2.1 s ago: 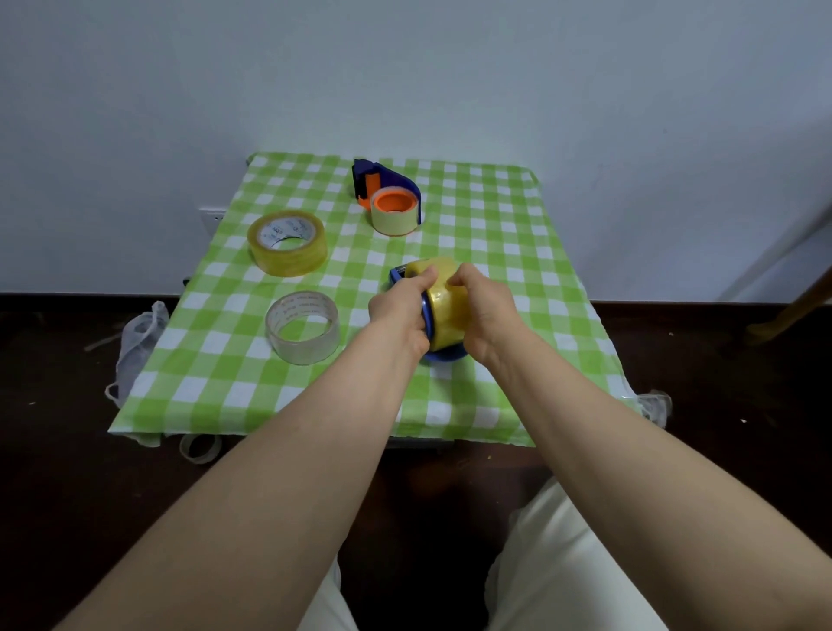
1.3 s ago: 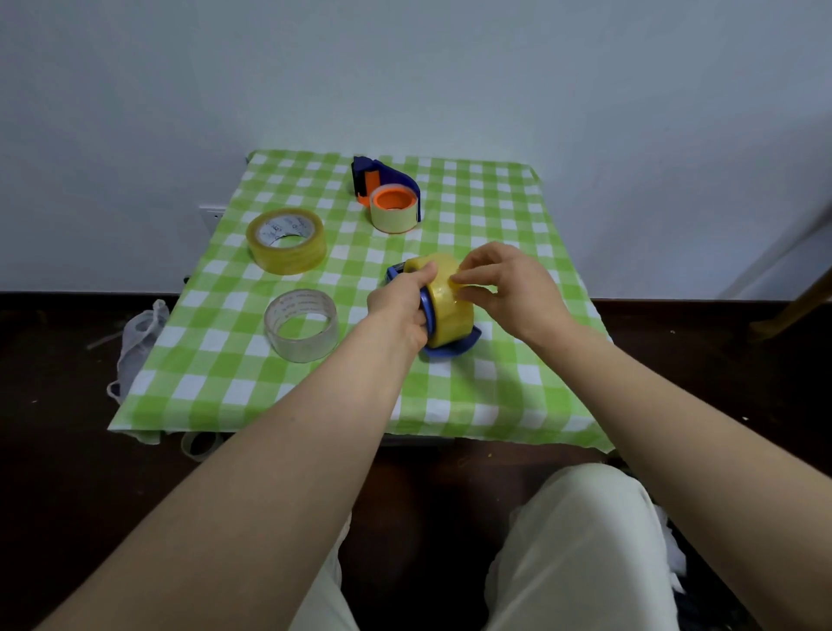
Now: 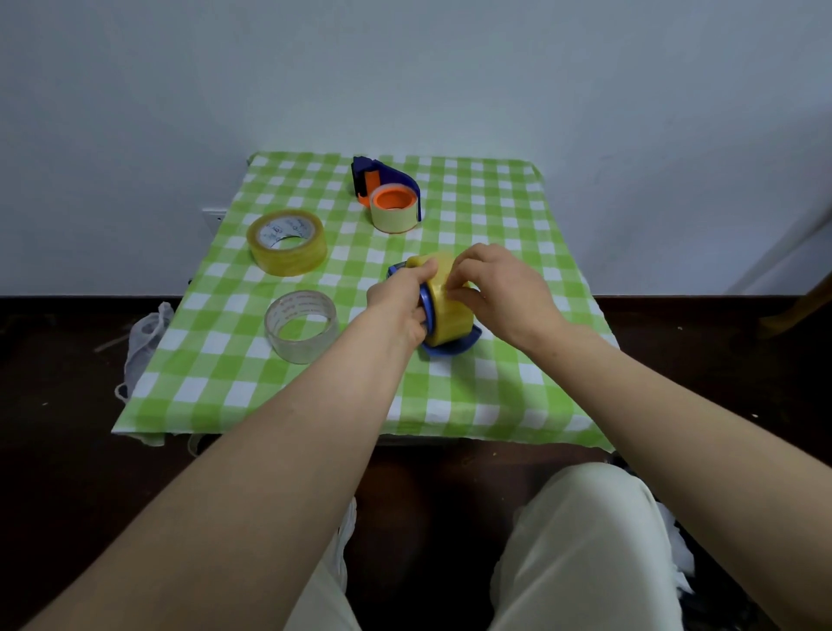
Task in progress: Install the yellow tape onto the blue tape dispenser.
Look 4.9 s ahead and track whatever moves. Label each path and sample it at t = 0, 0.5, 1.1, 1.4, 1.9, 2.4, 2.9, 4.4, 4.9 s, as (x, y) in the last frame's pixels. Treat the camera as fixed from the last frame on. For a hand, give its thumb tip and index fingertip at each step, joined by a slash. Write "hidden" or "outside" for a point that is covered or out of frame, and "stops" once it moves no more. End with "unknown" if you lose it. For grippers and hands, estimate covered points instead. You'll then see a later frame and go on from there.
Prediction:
blue tape dispenser: (429, 314) (430, 313) (432, 314) (441, 319) (445, 355) (441, 355) (442, 359) (430, 319) (425, 326)
yellow tape roll: (446, 301) (446, 299) (447, 297) (460, 300) (452, 324) (443, 330) (443, 343) (433, 332) (429, 341)
left hand: (443, 266)/(434, 276) (445, 264)/(430, 276) (443, 260)/(423, 275) (461, 292)/(457, 297) (482, 342)/(469, 322) (473, 347)/(458, 328) (469, 362)/(452, 359) (448, 365)/(438, 338) (448, 372)/(436, 343)
right hand: (450, 283)/(448, 275) (461, 305)/(462, 302) (467, 311)/(466, 311) (466, 252)/(466, 253) (469, 249)/(464, 255) (466, 256)/(462, 262) (485, 267)/(481, 271) (470, 242)/(470, 249) (455, 264)/(456, 275)

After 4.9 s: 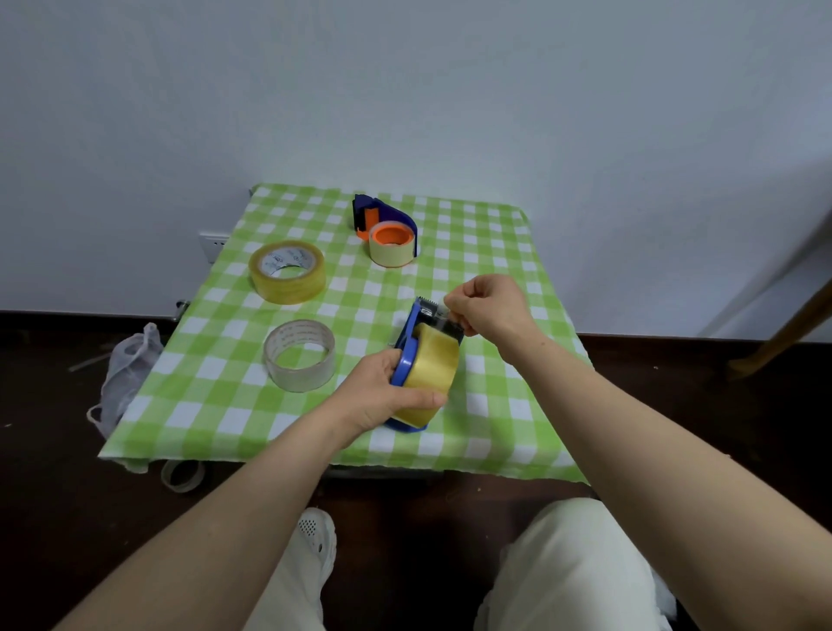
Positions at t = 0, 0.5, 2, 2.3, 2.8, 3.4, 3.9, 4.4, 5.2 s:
blue tape dispenser: (422, 359) (417, 359) (433, 372) (437, 373) (436, 373) (433, 374) (435, 373) (435, 363) (433, 362)
yellow tape roll: (426, 373) (423, 367) (419, 374) (423, 375) (423, 374) (421, 376) (422, 375) (419, 368) (412, 365)
left hand: (444, 405)/(432, 376) (446, 382)/(431, 362) (439, 359)/(428, 368) (440, 361)/(429, 371) (446, 354)/(432, 367) (443, 358)/(434, 367) (440, 362)/(431, 368) (439, 356)/(428, 370) (435, 346)/(415, 369)
right hand: (453, 301)/(453, 312) (460, 279)/(456, 284) (465, 308)/(475, 310) (471, 302)/(481, 302) (474, 349)/(485, 358) (472, 346)/(492, 345) (464, 315)/(478, 311) (459, 283)/(467, 281) (477, 266)/(484, 266)

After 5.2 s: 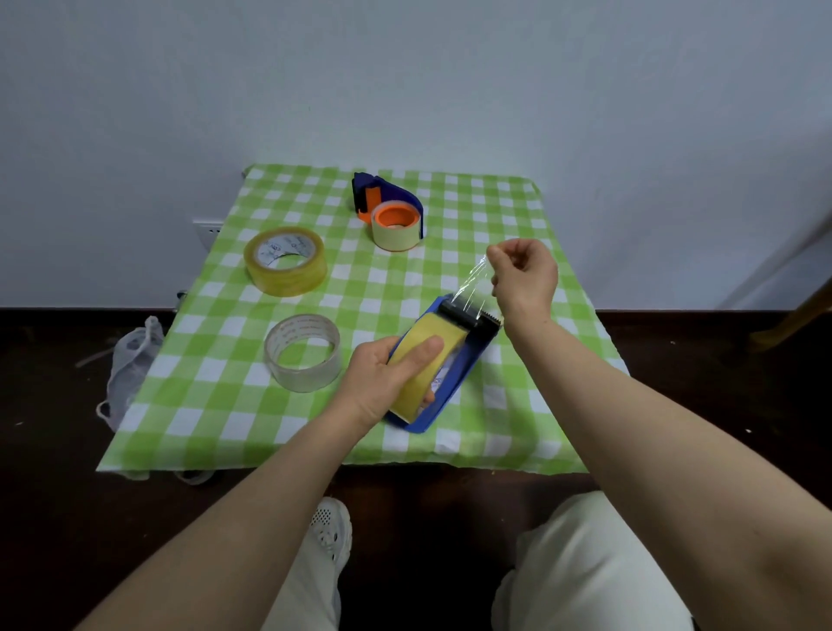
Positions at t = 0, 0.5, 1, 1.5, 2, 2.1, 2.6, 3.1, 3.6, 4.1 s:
blue tape dispenser: (449, 360) (449, 358) (450, 358) (448, 356) (449, 327) (454, 316) stops
yellow tape roll: (425, 364) (426, 365) (422, 368) (417, 368) (424, 350) (428, 342) (432, 345) stops
left hand: (450, 343)/(429, 368) (436, 336)/(426, 367) (419, 337)/(413, 373) (404, 338)/(406, 376) (422, 327)/(426, 359) (433, 322)/(432, 350) (425, 329)/(431, 344) (427, 330)/(431, 351) (428, 326)/(427, 350) (430, 329)/(433, 346)
right hand: (492, 249)/(500, 249) (492, 256)/(503, 257) (470, 297)/(480, 302) (480, 342)/(478, 335) (492, 235)/(464, 277) (486, 223)/(468, 265) (455, 243)/(464, 273) (470, 254)/(473, 266) (469, 256)/(461, 268) (456, 251)/(455, 270)

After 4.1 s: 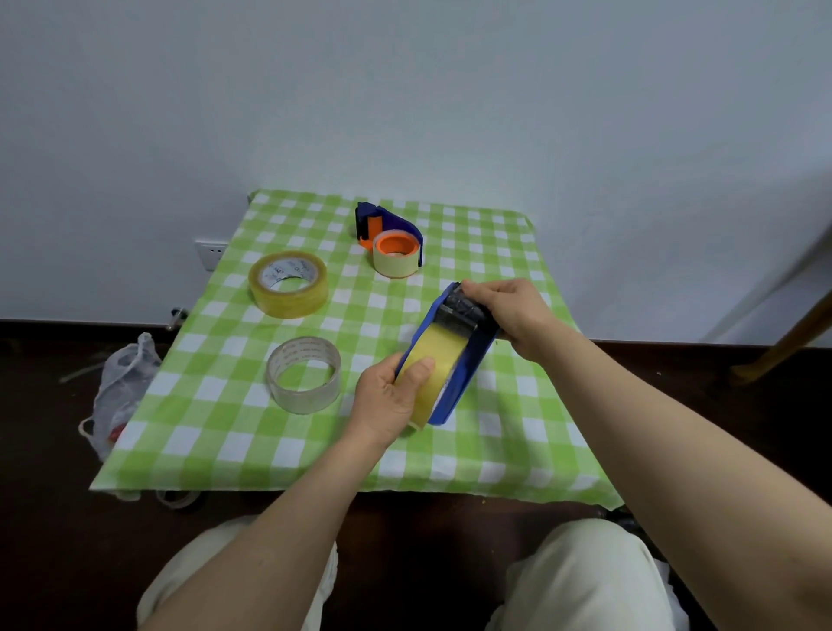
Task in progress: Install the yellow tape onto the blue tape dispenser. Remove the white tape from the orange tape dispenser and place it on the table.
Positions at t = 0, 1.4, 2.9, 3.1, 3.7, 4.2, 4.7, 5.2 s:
blue tape dispenser: (454, 347) (435, 268) (503, 260) stops
yellow tape roll: (433, 372) (416, 292) (486, 279) stops
orange and navy tape dispenser: (386, 235) (386, 235) (386, 235) (383, 230) (392, 246) (435, 338) (429, 356) (448, 361)
white tape roll: (395, 255) (395, 255) (395, 255) (391, 250) (406, 276) (448, 374) (449, 389) (448, 399)
left hand: (431, 356)/(433, 372) (388, 252)/(422, 275) (311, 252)/(319, 245) (304, 252)/(315, 244) (335, 276)/(357, 266) (463, 413)/(418, 325) (475, 413)/(416, 335) (468, 429)/(422, 337)
right hand: (457, 282)/(456, 300) (419, 321)/(416, 302) (410, 228)/(422, 228) (408, 245)/(411, 242) (428, 266)/(427, 265) (466, 364)/(472, 359) (463, 355)/(464, 374) (488, 349)/(486, 371)

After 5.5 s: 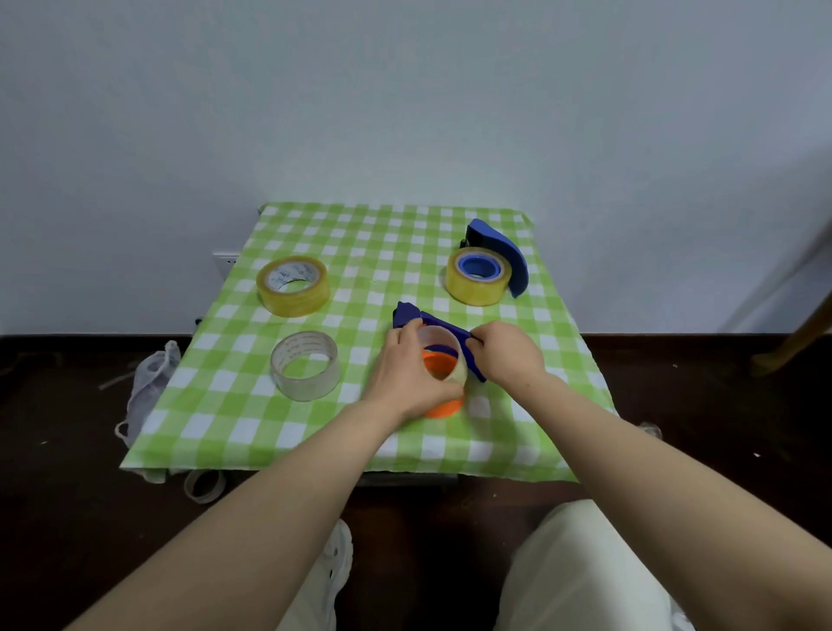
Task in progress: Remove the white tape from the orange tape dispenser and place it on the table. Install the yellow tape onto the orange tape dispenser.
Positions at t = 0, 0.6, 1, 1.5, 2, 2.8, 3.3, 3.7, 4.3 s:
orange and navy tape dispenser: (438, 349) (422, 360) (424, 357) (446, 343) (439, 353) (427, 358) stops
white tape roll: (439, 358) (299, 334) stops
yellow tape roll: (293, 285) (293, 285) (293, 285) (293, 285) (293, 285) (291, 285) (323, 248) (414, 304) (425, 369)
left hand: (458, 386)/(418, 314) (332, 347)/(262, 300) (353, 331)/(290, 272) (442, 345)/(432, 368) (395, 358)/(401, 373) (230, 286)/(247, 284) (253, 271)/(274, 260) (358, 302)/(367, 305) (405, 379)/(401, 389)
right hand: (476, 336)/(480, 355) (464, 361)/(463, 366) (474, 363)/(464, 370) (476, 369)/(467, 360) (472, 340)/(481, 328) (309, 294)/(291, 285) (338, 277)/(328, 255) (438, 336)/(420, 311) (444, 398)/(424, 373)

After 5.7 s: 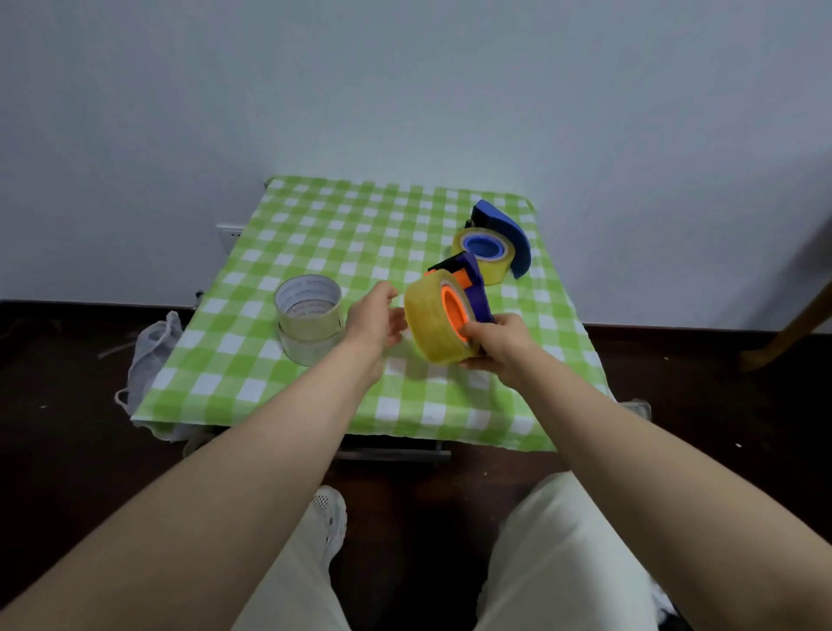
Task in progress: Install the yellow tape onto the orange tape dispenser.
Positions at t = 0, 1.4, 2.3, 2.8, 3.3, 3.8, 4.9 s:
orange and navy tape dispenser: (458, 297) (449, 312) (448, 308) (450, 307) (451, 306) (444, 296) (435, 297)
yellow tape roll: (439, 316) (440, 346) (444, 343) (443, 343) (445, 346) (441, 337) (434, 337)
left hand: (396, 291)/(406, 301) (447, 336)/(451, 338) (443, 332)/(457, 332) (445, 335)/(458, 332) (446, 338)/(455, 334) (444, 335)/(448, 328) (420, 303)/(446, 316)
right hand: (456, 333)/(461, 329) (453, 307)/(436, 328) (458, 310)/(444, 326) (456, 314)/(443, 326) (457, 311)/(442, 330) (454, 318)/(443, 322) (441, 334)/(432, 324)

